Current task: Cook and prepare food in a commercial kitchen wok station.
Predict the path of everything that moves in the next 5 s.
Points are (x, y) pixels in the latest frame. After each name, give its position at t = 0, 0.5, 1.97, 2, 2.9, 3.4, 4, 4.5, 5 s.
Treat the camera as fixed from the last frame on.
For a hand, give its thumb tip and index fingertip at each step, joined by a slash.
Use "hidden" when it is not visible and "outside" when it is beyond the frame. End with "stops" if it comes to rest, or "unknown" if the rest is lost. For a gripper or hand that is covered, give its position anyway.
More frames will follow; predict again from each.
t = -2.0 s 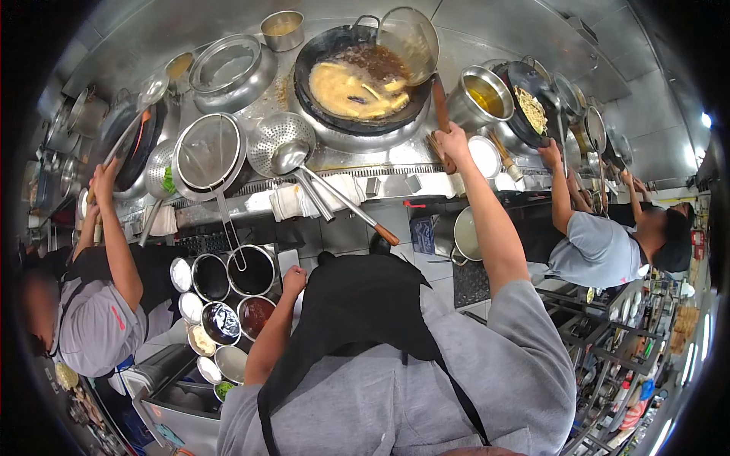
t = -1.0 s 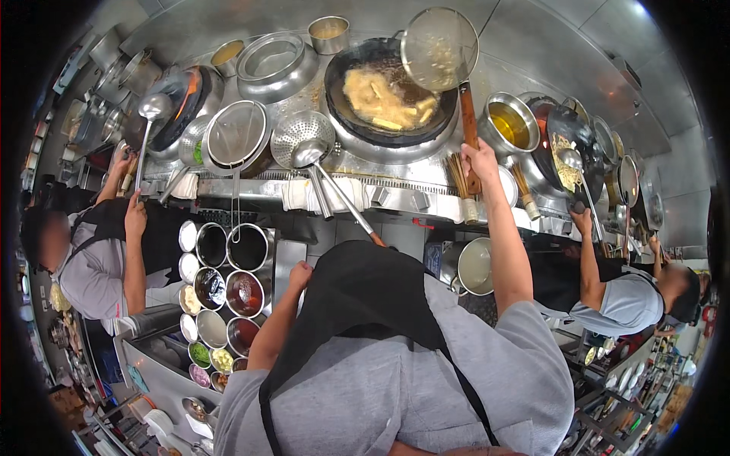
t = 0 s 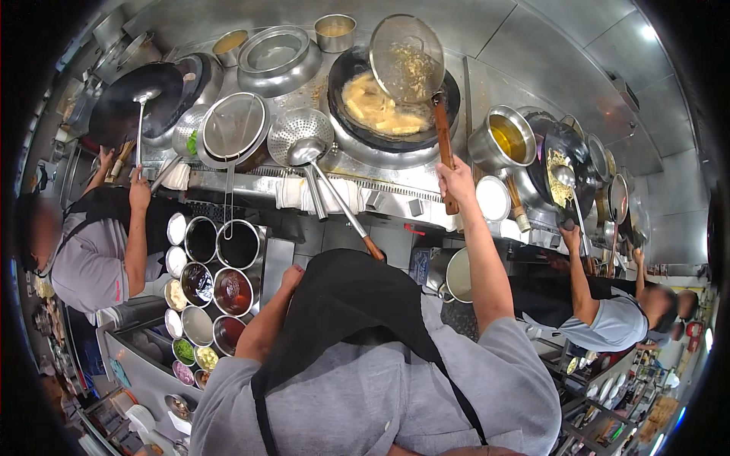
mesh skimmer with wooden handle: (414, 68) (442, 80) (493, 71) (484, 74) (426, 92) (407, 71) (439, 94) (419, 84) (464, 71)
left hand: (304, 267)/(300, 269) (304, 269)/(300, 272) (295, 289)/(294, 291) (295, 290)/(293, 292) (300, 270)/(299, 272) (301, 268)/(298, 270) (296, 270)/(294, 272) (298, 261)/(296, 262) (297, 257)/(296, 258)
right hand: (437, 163)/(440, 164) (457, 155)/(459, 157) (493, 120)/(494, 124) (493, 118)/(494, 122) (431, 168)/(431, 169) (429, 167)/(431, 170) (446, 167)/(447, 170) (436, 178)/(438, 179) (465, 153)/(465, 155)

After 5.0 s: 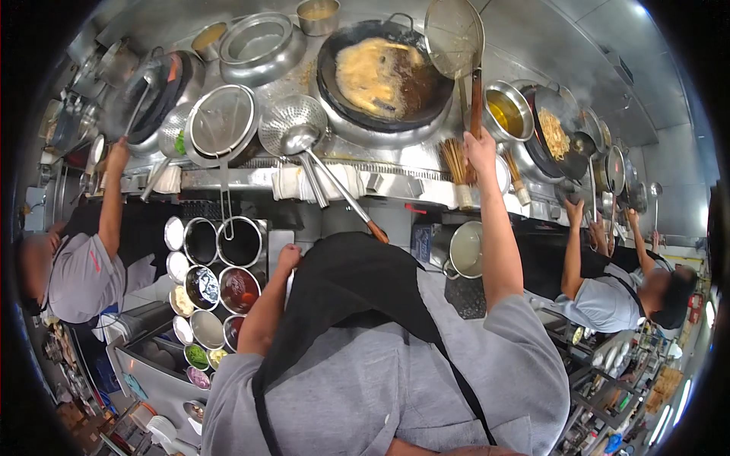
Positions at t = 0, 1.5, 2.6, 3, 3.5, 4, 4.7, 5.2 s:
mesh skimmer with wooden handle: (460, 48) (440, 60) (402, 59) (471, 30) (474, 30) (294, 67) (228, 127) (217, 146)
left hand: (299, 246)/(298, 247) (297, 252)/(295, 253) (396, 193)/(401, 186) (319, 193)/(313, 208) (293, 217)/(296, 226) (319, 187)/(316, 185) (247, 225)/(245, 227) (230, 264)/(233, 257)
right hand: (464, 130)/(465, 133) (455, 134)/(457, 136) (414, 168)/(424, 152) (477, 111)/(479, 112) (470, 94)/(474, 94) (301, 163)/(296, 159) (422, 206)/(418, 204) (415, 223)/(413, 210)

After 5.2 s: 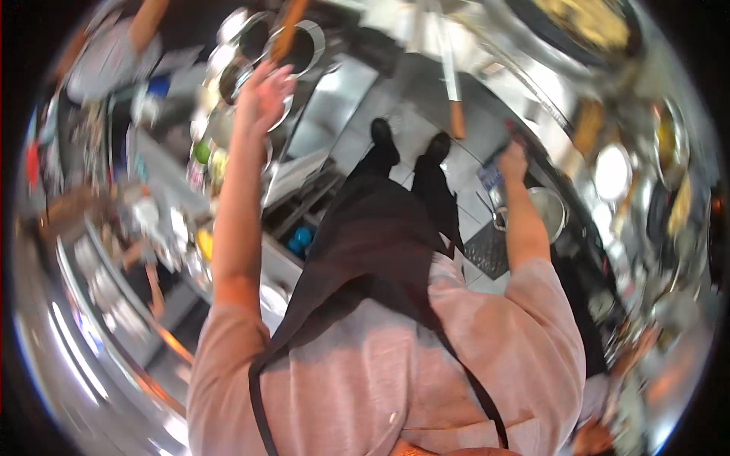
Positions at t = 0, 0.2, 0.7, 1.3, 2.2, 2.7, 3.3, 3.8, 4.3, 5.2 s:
mesh skimmer with wooden handle: (291, 17) (291, 17) (291, 17) (291, 17) (291, 17) (291, 17) (291, 17) (291, 17) (291, 17) outside
left hand: (265, 66)/(275, 62) (309, 132)/(317, 130) (306, 192)/(302, 188) (289, 193)/(300, 177) (284, 188)/(300, 173) (300, 184)/(302, 171) (299, 179)/(305, 175) (313, 170)/(322, 159) (334, 114)/(328, 95) outside
right hand: (505, 148)/(511, 135) (515, 154)/(516, 147) (309, 142)/(302, 161) (306, 190)/(300, 174) (308, 161)/(311, 149) (290, 189)/(281, 175) (446, 82)/(375, 59) (498, 79)/(527, 60) (397, 128)/(394, 108) (477, 209)/(475, 211)

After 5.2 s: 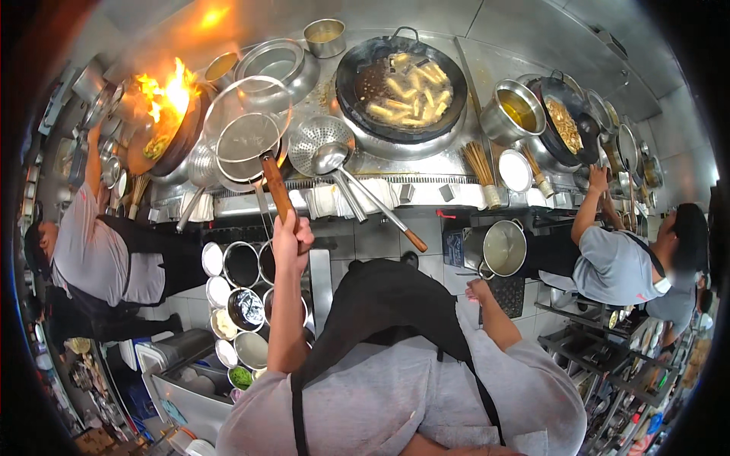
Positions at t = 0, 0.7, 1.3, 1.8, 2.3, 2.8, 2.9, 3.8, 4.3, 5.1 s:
mesh skimmer with wooden handle: (251, 125) (395, 67) (307, 80) (241, 158) (243, 147) stops
white wiping cloth: hidden hidden hidden hidden hidden (322, 367) (328, 360) (351, 338) (319, 234) (315, 216)
left hand: (291, 208)/(293, 212) (355, 138)/(350, 130) (303, 175)/(305, 180) (263, 233)/(281, 227) (324, 330)/(336, 322) (327, 371)/(327, 369) (334, 355)/(338, 354) (363, 336)/(361, 324) (305, 251)/(307, 251) (320, 230)/(328, 227)
right hand: (465, 281)/(464, 284) (461, 282)/(460, 283) (460, 267)/(456, 267) (447, 256)/(449, 258) (426, 251)/(430, 255) (340, 354)/(346, 352) (319, 367)/(327, 365) (359, 318)/(353, 319) (302, 213)/(298, 201) (289, 193)/(292, 195)

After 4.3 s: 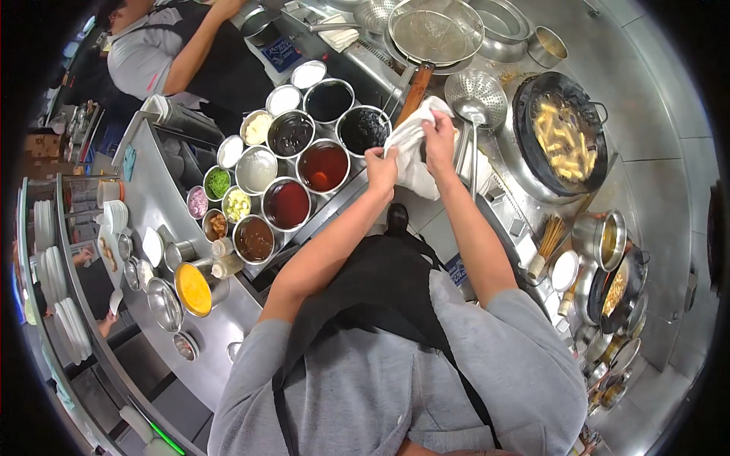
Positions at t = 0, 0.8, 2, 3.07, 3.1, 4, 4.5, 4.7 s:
white wiping cloth: (416, 146) (428, 132) (419, 140) (338, 251) (331, 257) (272, 293) (266, 229) (273, 227)
steel pot of brown sauce: (253, 239) (253, 239) (253, 239) (253, 239) (253, 239) (257, 246) (297, 251) (271, 253)
left hand: (392, 144)/(392, 146) (425, 143)/(428, 149) (420, 148)/(424, 152) (331, 253)/(338, 241) (321, 257)/(329, 245) (261, 289)/(265, 277) (268, 240)/(267, 239) (275, 243)/(266, 244)
right hand: (423, 119)/(429, 109) (428, 97)/(425, 101) (413, 114)/(412, 117) (323, 222)/(330, 229) (312, 231)/(323, 239) (291, 236)/(294, 239) (351, 236)/(355, 243) (323, 238)/(327, 245)

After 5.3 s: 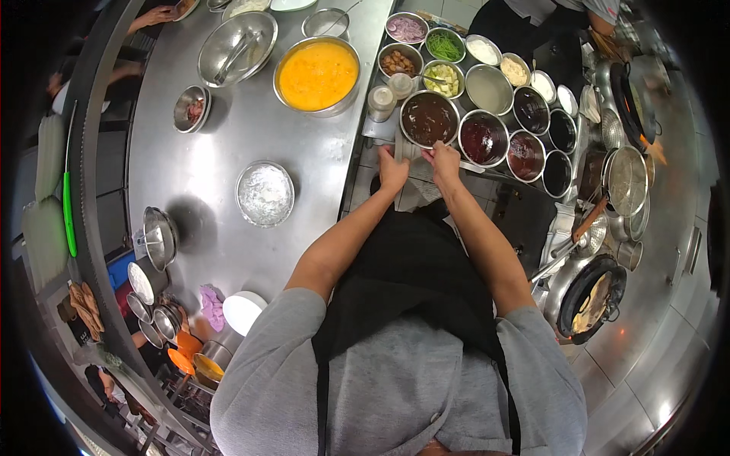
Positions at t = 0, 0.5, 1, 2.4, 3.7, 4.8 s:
mesh skimmer with wooden handle: (624, 185) (624, 185) (624, 185) (624, 185) (629, 275) (604, 308)
long steel ladle with wooden grip: (555, 260) (555, 260) (555, 260) (555, 260) (583, 344) (586, 342)
white wiping cloth: (406, 156) (414, 161) (412, 175) (383, 155) hidden hidden
left hand: (402, 156)/(386, 145) (417, 175)/(413, 176) (406, 165)/(412, 176) (398, 173)/(395, 177) (594, 242)/(596, 238) (597, 301)/(595, 297)
right hand: (435, 140)/(435, 146) (409, 181)/(404, 175) (413, 176)/(415, 174) (485, 250)/(484, 248) (556, 341)/(554, 340) (560, 334)/(558, 334)

